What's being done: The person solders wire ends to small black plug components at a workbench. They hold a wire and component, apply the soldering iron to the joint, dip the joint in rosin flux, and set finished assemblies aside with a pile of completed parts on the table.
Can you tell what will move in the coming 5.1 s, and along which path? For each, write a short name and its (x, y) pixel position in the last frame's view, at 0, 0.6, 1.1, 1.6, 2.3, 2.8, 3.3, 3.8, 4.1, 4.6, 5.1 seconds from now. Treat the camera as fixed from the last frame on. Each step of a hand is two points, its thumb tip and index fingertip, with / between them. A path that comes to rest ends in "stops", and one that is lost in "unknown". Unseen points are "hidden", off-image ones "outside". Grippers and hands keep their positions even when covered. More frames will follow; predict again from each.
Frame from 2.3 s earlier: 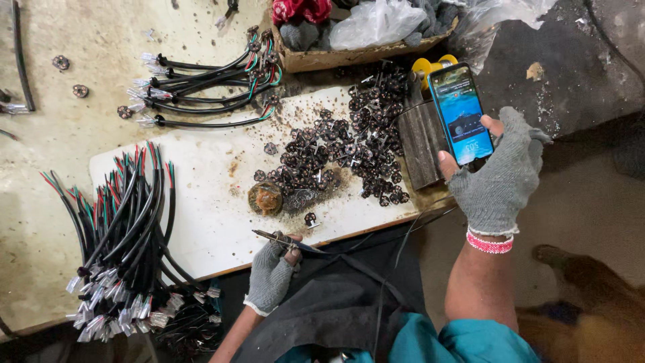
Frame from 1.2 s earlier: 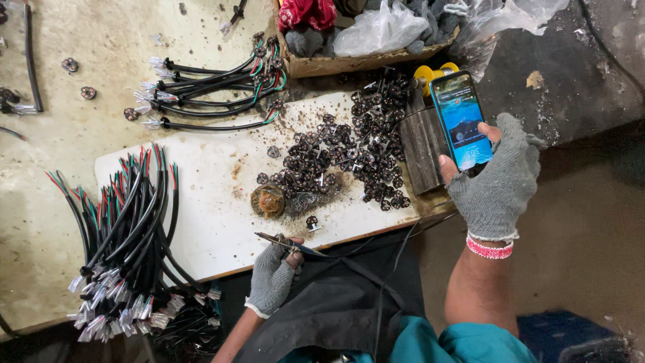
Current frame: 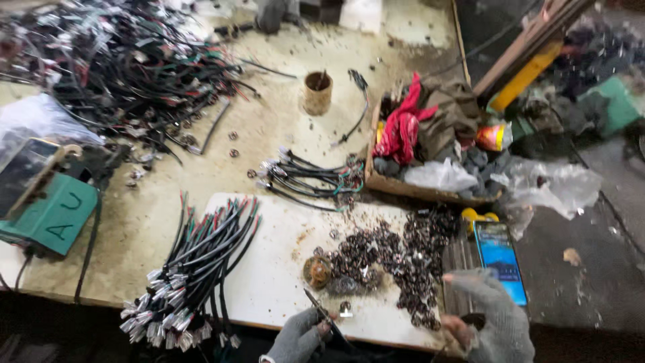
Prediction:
blue-handled soldering iron: (329, 321) hidden hidden (344, 315) (320, 326) (318, 328) (319, 326) (326, 322) (327, 319) (328, 312) (328, 312)
left hand: (328, 322)/(335, 315) (336, 290)/(336, 282) (339, 307)/(345, 292) (338, 319)/(341, 313) (317, 330)/(326, 321) (317, 329)/(324, 321) (319, 332)/(326, 324) (324, 328)/(332, 318) (326, 325)/(332, 317) (329, 318)/(330, 314) (328, 316)/(329, 312)
right hand: (441, 319)/(456, 276) (398, 302)/(391, 280) unknown

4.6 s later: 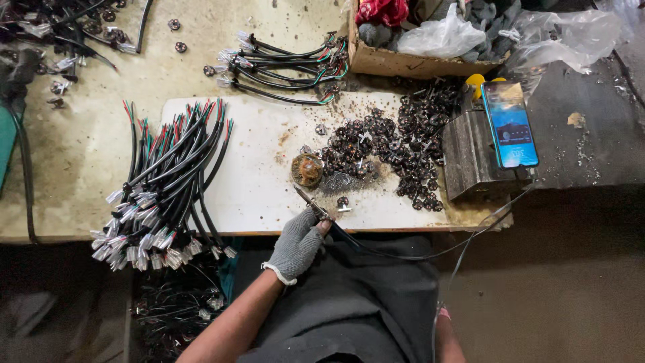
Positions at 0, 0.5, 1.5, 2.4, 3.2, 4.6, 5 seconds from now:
blue-handled soldering iron: (326, 217) (326, 217) (327, 219) (372, 252) (366, 222) (361, 218) (382, 225)
black cable with red and green wires: hidden hidden hidden hidden hidden (271, 242) (306, 252)
left hand: (327, 222)/(327, 219) (326, 220)/(326, 218) (328, 223)/(329, 220) (363, 255)/(365, 250) (334, 262)/(331, 262) (260, 259)/(264, 236) (293, 272)/(299, 252)
right hand: (422, 257)/(422, 256) (416, 228)/(410, 224) (460, 309)/(466, 294) (358, 255)/(359, 233) (357, 214)/(344, 198) (337, 220)/(343, 202) (344, 236)/(361, 216)

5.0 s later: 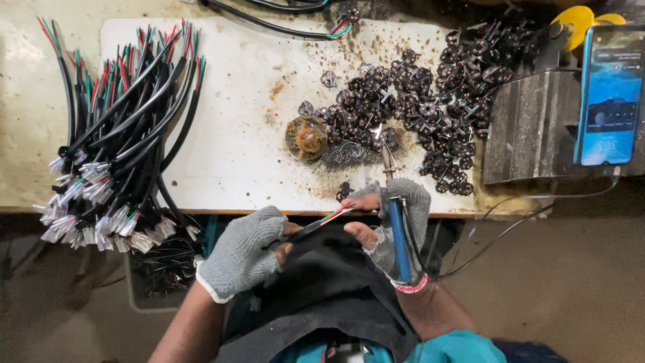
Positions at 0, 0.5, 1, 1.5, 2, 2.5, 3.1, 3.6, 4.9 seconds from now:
blue-handled soldering iron: (395, 212) (390, 219) (402, 228) (392, 233) (394, 225) (394, 229) (389, 225) (377, 209) (381, 247)
black cable with red and green wires: (300, 233) (305, 248) (328, 235) (324, 252) (319, 245) (315, 235) (316, 250) (265, 164) (318, 214)
left hand: (286, 250)/(294, 229) (295, 262)/(302, 237) (334, 238)/(325, 236) (329, 253)/(320, 251) (335, 255)/(324, 247) (337, 240)/(331, 231) (332, 237)/(320, 235) (286, 165)/(276, 163) (322, 227)/(324, 205)
right hand: (346, 221)/(370, 198) (344, 226)/(375, 200) (354, 236)/(364, 222) (348, 245)/(361, 230) (348, 241)/(352, 234) (349, 234)/(360, 226) (350, 224)/(354, 223) (340, 207)/(359, 201) (360, 241)/(367, 229)

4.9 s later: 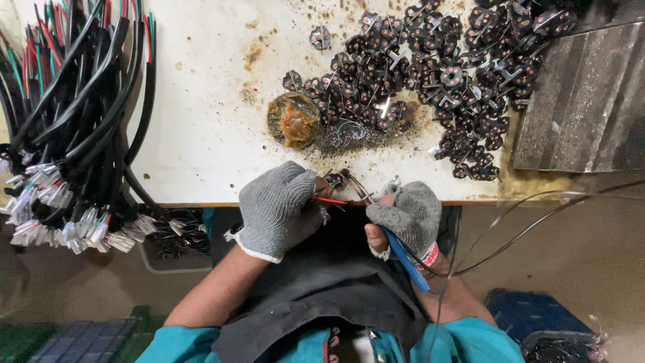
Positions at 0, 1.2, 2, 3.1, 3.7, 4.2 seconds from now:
blue-handled soldering iron: (386, 232) (381, 234) (383, 232) (380, 234) (383, 234) (383, 218)
left hand: (321, 211)/(322, 189) (327, 205)/(320, 192) (327, 204)/(323, 189) (327, 207)/(322, 188) (329, 205)/(324, 188) (330, 201)/(324, 191)
right hand: (363, 225)/(371, 212) (359, 222)/(369, 220) (364, 224)/(362, 211) (362, 227)/(369, 226) (366, 225)/(365, 216) (358, 210)/(367, 194)

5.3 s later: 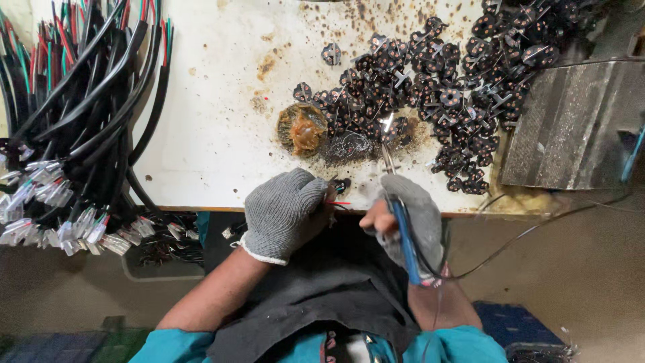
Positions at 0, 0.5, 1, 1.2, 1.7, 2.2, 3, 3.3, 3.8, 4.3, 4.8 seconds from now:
blue-handled soldering iron: (400, 215) (389, 198) (396, 208) (389, 208) (395, 221) (415, 199) (409, 201) (405, 200) (397, 203) (389, 216) (363, 204)
black cable with red and green wires: (326, 202) (321, 205) (323, 204) (322, 206) (314, 213) (253, 145) (254, 142) (248, 143) (248, 190) (313, 224) (308, 194)
small round black plug component: (338, 186) (343, 189) (333, 181) (334, 184) (322, 186) (260, 107) (265, 109) (262, 109) (264, 152) (341, 203) (322, 188)
left hand: (330, 203)/(325, 197) (328, 216)/(330, 198) (326, 211)/(328, 207) (326, 218)/(330, 209) (335, 224)/(320, 221) (280, 144)/(264, 145) (281, 143)/(267, 140) (280, 143)/(265, 143) (280, 186)/(268, 189) (331, 242)/(322, 236) (313, 200)/(306, 195)
right hand: (374, 213)/(386, 183) (359, 189)/(358, 182) (341, 209)/(350, 203) (344, 204)/(353, 205) (346, 218)/(351, 214) (368, 183)/(385, 187) (361, 186)/(381, 186) (363, 188)/(404, 180) (353, 190)/(373, 186) (337, 211)/(345, 194) (329, 197)/(334, 182)

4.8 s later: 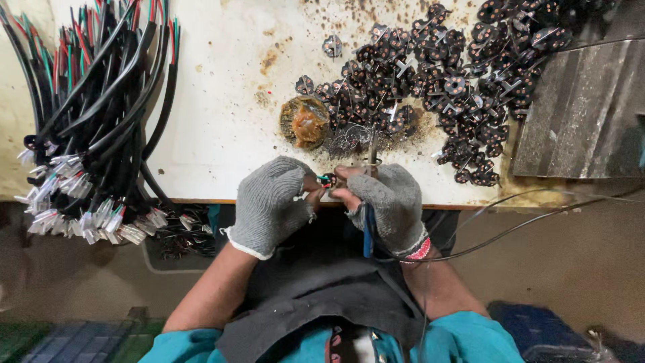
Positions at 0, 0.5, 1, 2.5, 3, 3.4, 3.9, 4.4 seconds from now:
blue-handled soldering iron: (369, 197) (366, 196) (370, 202) (383, 235) (380, 233) (382, 234) stops
right hand: (335, 190)/(340, 175) (337, 190)/(341, 179) (343, 204)/(346, 188) (361, 227)/(362, 211) (358, 222)/(359, 208) (360, 225)/(360, 210) (363, 226)/(363, 210) (365, 226)/(364, 211)

